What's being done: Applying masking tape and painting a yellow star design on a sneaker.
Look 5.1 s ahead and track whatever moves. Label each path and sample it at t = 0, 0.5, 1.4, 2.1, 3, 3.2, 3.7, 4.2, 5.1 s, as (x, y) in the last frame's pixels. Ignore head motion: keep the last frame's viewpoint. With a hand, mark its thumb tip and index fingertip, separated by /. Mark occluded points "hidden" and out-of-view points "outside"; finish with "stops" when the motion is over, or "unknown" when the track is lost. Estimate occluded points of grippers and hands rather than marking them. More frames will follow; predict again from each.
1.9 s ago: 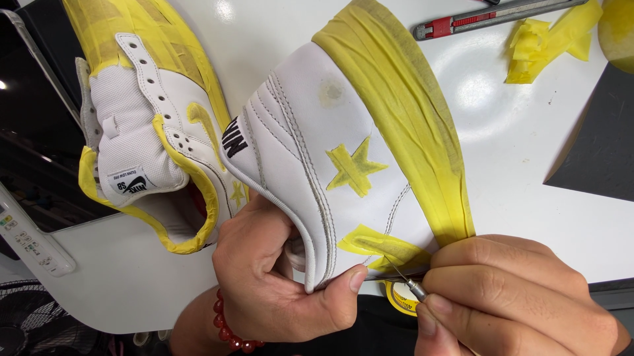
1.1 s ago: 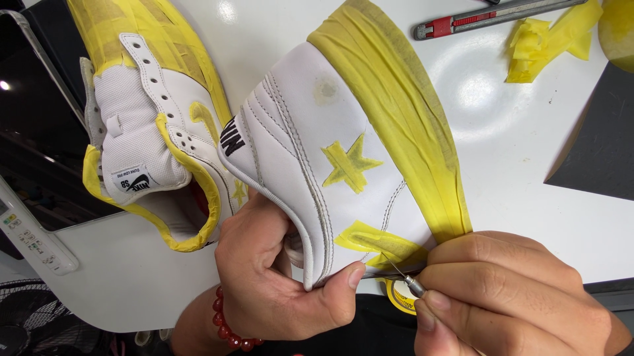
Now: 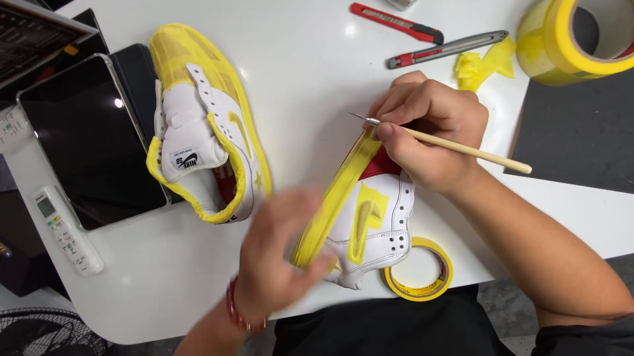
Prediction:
white sneaker with red toe and yellow-taped sole: (362, 203) (352, 178) (341, 175) (339, 182) (341, 176) (340, 177) (339, 176) (337, 174) (330, 166)
craft knife with wooden handle: (441, 142) (449, 208) (401, 228) (391, 229) (394, 232) (391, 229) (396, 234) stops
left hand: (330, 249)/(311, 202) (325, 199)/(334, 144) (308, 229)/(303, 168) (306, 235)/(302, 173) (306, 230)/(301, 171) (306, 233)/(299, 174) (308, 234)/(301, 176) (304, 233)/(296, 171) (298, 229)/(285, 168)
right hand: (385, 124)/(398, 131) (386, 206)/(394, 201) (374, 232)/(387, 219) (360, 226)/(376, 222) (364, 230)/(384, 225) (362, 225)/(381, 222) (368, 224)/(387, 228) (369, 222)/(383, 227) (372, 219)/(392, 230)

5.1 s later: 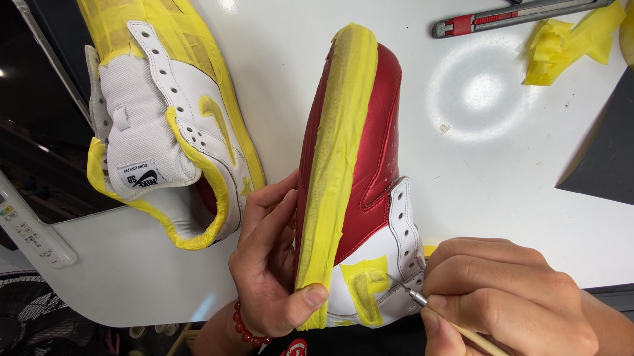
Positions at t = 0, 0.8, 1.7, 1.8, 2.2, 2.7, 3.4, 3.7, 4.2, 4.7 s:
white sneaker with red toe and yellow-taped sole: (357, 193) (353, 195) (355, 198) (357, 196) (360, 195) (350, 191) (335, 185) (331, 186) stops
left hand: (316, 286)/(295, 189) (316, 291)/(295, 195) (318, 288)/(297, 196) (319, 287)/(297, 195) (323, 282)/(303, 188) (315, 280)/(292, 189) (311, 288)/(272, 198) (312, 289)/(274, 192) (313, 293)/(269, 195) (316, 297)/(275, 202)
right hand: (417, 294)/(446, 314) (409, 302)/(433, 304) (402, 301)/(423, 301) (405, 301)/(424, 303) (403, 303)/(425, 301) (412, 296)/(432, 298) (417, 289)/(438, 296) (420, 299)/(445, 303) (408, 292)/(433, 300) (409, 296)/(435, 298)

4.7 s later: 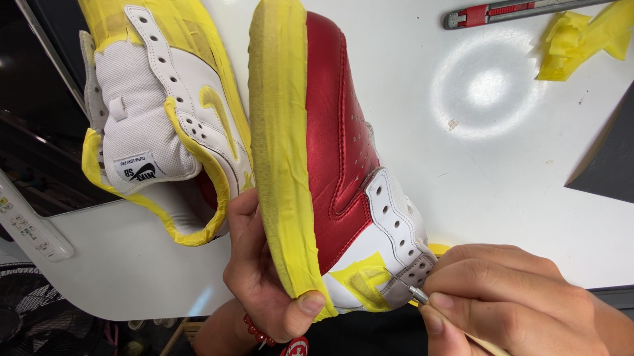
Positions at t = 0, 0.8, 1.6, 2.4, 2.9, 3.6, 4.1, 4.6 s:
white sneaker with red toe and yellow-taped sole: (332, 183) (323, 182) (342, 186) (346, 189) (351, 191) (349, 192) (305, 189) (313, 229)
craft knife with wooden handle: (458, 326) (455, 325) (450, 329) (437, 328) (440, 327) (446, 321) outside (551, 354)
left hand: (317, 296)/(277, 198) (316, 298)/(287, 205) (313, 284)/(276, 188) (312, 279)/(282, 182) (318, 280)/(294, 189) (315, 281)/(287, 183) (329, 294)/(275, 214) (329, 338)/(352, 285)
right hand: (413, 296)/(441, 299) (412, 297)/(446, 305) (415, 311)/(442, 309) (403, 315)/(430, 312) (410, 316)/(439, 319) (409, 306)/(435, 307) (450, 345)/(485, 344) (473, 295)/(497, 297)

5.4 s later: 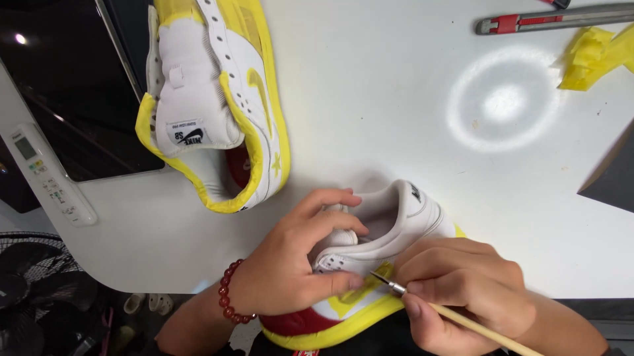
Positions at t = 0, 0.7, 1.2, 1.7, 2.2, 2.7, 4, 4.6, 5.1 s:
white sneaker with red toe and yellow-taped sole: (371, 262) (392, 231) (410, 205) (406, 224) (407, 222) (410, 225) stops
craft knife with wooden handle: (458, 318) (458, 301) (472, 283) (469, 286) (436, 275) (431, 281) (440, 281) (431, 279) (431, 281)
left hand: (355, 288)/(363, 238) (383, 239)/(379, 182) (378, 222)/(351, 220) (380, 229)/(370, 219) (378, 247)/(369, 239) (383, 242)/(371, 239) (384, 247)/(374, 243) (384, 248)/(377, 240) (384, 248)/(377, 238)
right hand: (405, 289)/(424, 290) (409, 267)/(428, 271) (419, 254)/(437, 255) (431, 271)/(453, 269) (421, 275)/(451, 269) (418, 285)/(445, 275) (437, 304)/(449, 279) (425, 295)/(446, 277) (426, 297)/(445, 280)

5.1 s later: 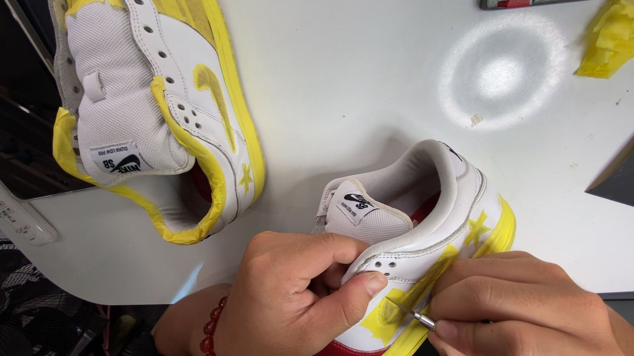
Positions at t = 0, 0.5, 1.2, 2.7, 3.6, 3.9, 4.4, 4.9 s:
white sneaker with red toe and yellow-taped sole: (408, 252) (410, 252) (411, 253) (414, 254) (411, 250) (412, 252) (414, 253) (390, 274)
craft knife with wooden handle: (431, 324) (431, 324) (437, 328) (436, 329) (435, 329) (436, 331) (439, 333) (441, 333)
right hand: (424, 343)/(450, 329) (429, 350)/(449, 330) (431, 340)/(470, 329) (428, 349)/(461, 336) (424, 332)/(457, 329) (430, 349)/(456, 335) (429, 343)/(470, 338) (427, 342)/(465, 334)

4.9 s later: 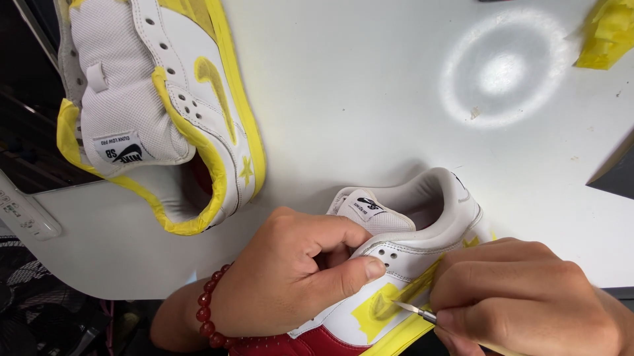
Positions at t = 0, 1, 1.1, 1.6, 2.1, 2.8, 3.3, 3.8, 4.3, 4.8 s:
craft knife with wooden handle: (441, 322) (423, 324) (422, 325) (425, 323) (431, 320) (424, 317) (430, 314) (436, 311) (486, 330) (489, 336)
right hand: (427, 332)/(465, 324) (416, 336)/(441, 326) (417, 337)/(443, 327) (423, 347)/(453, 330) (423, 335)/(471, 329) (423, 350)/(456, 330) (422, 328)/(488, 326) (426, 327)/(494, 327) (430, 321)/(472, 324) (424, 328)/(462, 326)

